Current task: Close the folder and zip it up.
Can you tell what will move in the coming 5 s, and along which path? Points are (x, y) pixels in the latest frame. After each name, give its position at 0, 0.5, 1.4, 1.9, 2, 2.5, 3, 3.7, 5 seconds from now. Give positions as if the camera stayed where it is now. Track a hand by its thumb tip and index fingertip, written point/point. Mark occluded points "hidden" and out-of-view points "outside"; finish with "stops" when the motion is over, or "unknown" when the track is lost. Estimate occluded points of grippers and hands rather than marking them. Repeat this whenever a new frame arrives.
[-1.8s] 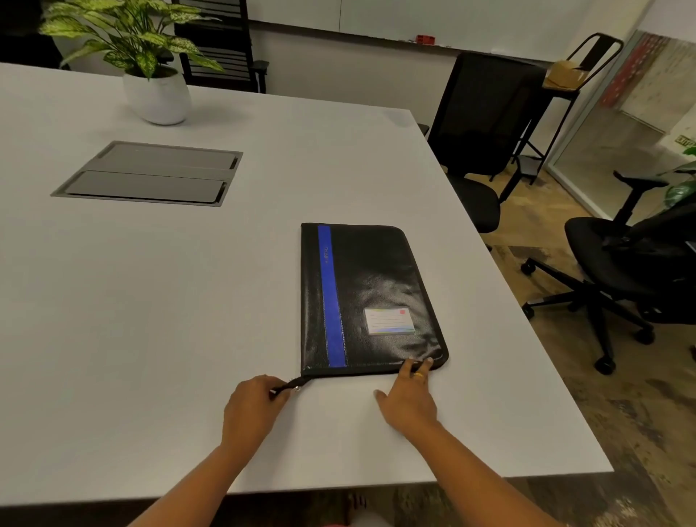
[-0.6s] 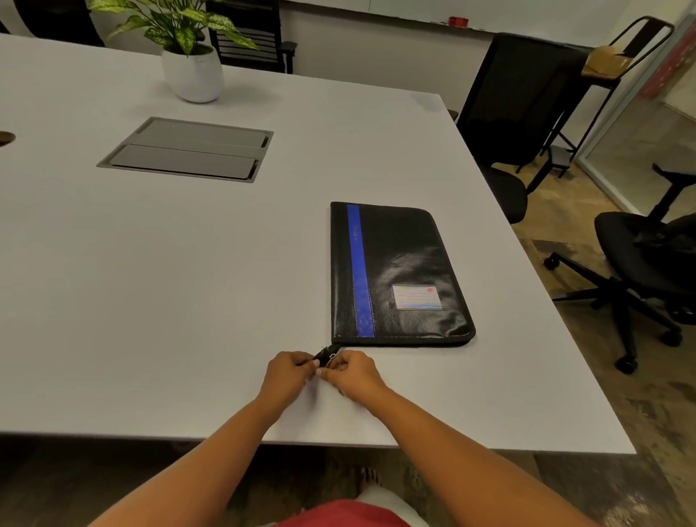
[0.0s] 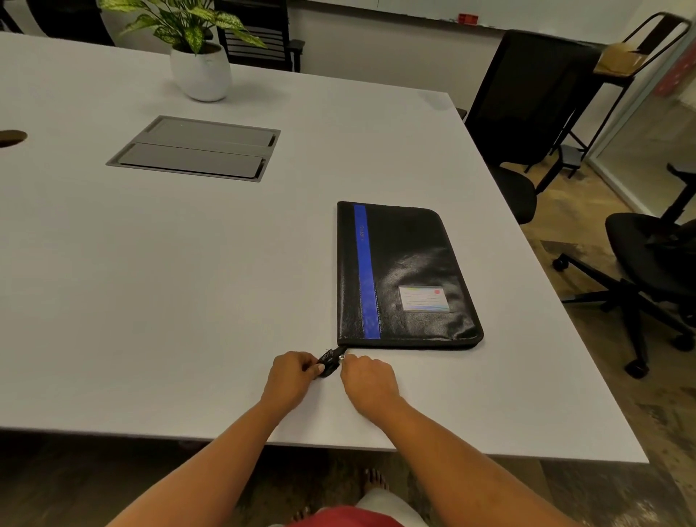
left hand: (319, 362)/(319, 370) (312, 358)/(312, 367) (363, 356)/(358, 319) (357, 364)/(352, 324) (357, 364)/(352, 325) (357, 363)/(352, 324) (356, 362)/(353, 324) (390, 369)/(384, 327) (409, 337)/(382, 338)
right hand: (350, 361)/(349, 360) (359, 344)/(362, 356) (368, 348)/(368, 359) (369, 343)/(371, 356) (369, 343)/(372, 356) (414, 344)/(414, 361) (411, 344)/(414, 362) (414, 344)/(413, 350) (460, 350)/(474, 368)

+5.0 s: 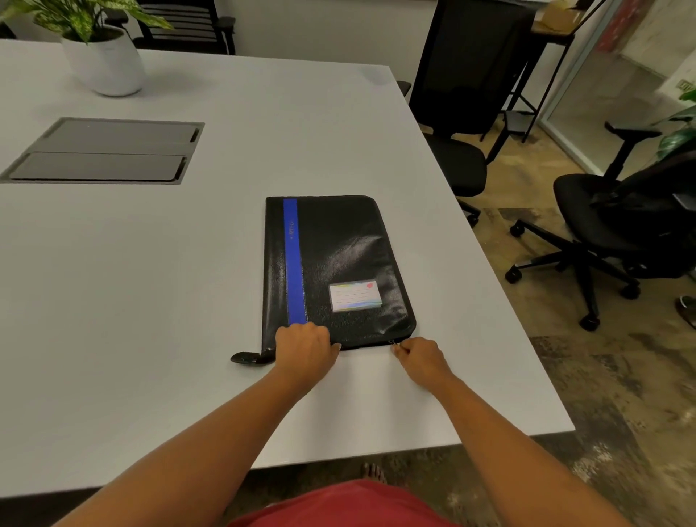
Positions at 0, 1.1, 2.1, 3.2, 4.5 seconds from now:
left hand: (337, 339)/(312, 342) (366, 331)/(311, 293) (411, 325)/(388, 284) (408, 321)/(386, 286) (387, 277)/(369, 261)
right hand: (395, 343)/(406, 362) (406, 334)/(417, 351) (413, 323)/(413, 319) (406, 299)/(402, 295) (400, 272)/(396, 272)

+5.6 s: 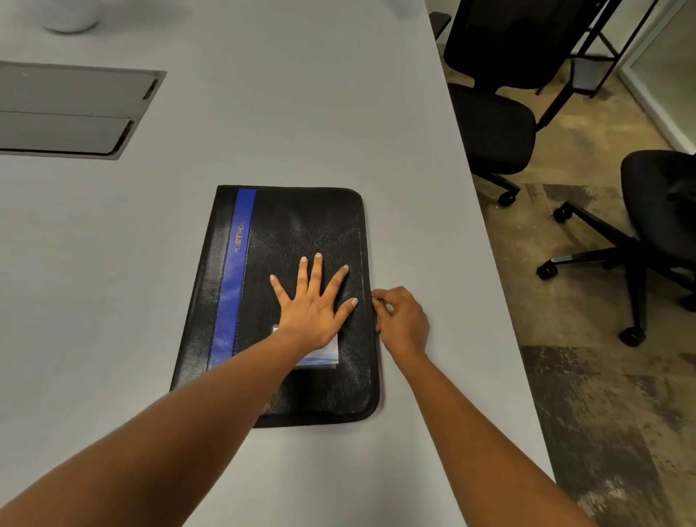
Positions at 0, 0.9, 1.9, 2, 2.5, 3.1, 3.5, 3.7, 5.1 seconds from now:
left hand: (353, 297)/(344, 262) (352, 301)/(344, 265) (347, 276)/(338, 254) (344, 266)/(334, 240) (347, 260)/(343, 229) stops
right hand: (376, 298)/(370, 294) (376, 267)/(372, 267) (373, 253)/(365, 257) (372, 255)/(364, 253) (375, 247)/(372, 246) (375, 228)/(371, 229) (374, 214)/(370, 216) (376, 213)/(369, 212) (356, 186)/(344, 191)

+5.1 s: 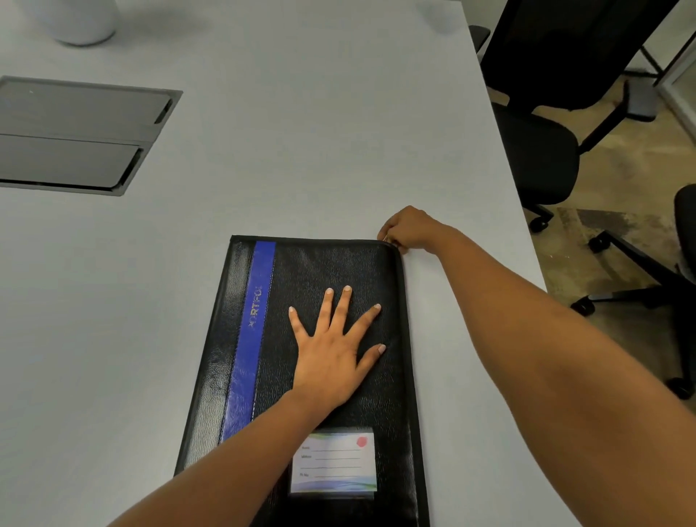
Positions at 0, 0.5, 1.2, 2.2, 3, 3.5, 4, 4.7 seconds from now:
left hand: (381, 340)/(375, 297) (271, 292)/(225, 270) (270, 293)/(225, 272) (268, 294)/(223, 268) (266, 291)/(226, 268) (271, 325)/(251, 289) (275, 424)/(258, 374) (272, 483)/(256, 421)
right hand: (393, 238)/(378, 242) (386, 232)/(383, 230) (334, 227)/(336, 216) (254, 225)/(253, 234) (278, 249)/(276, 235) (306, 314)/(314, 281) (306, 418)/(324, 369) (302, 473)/(328, 416)

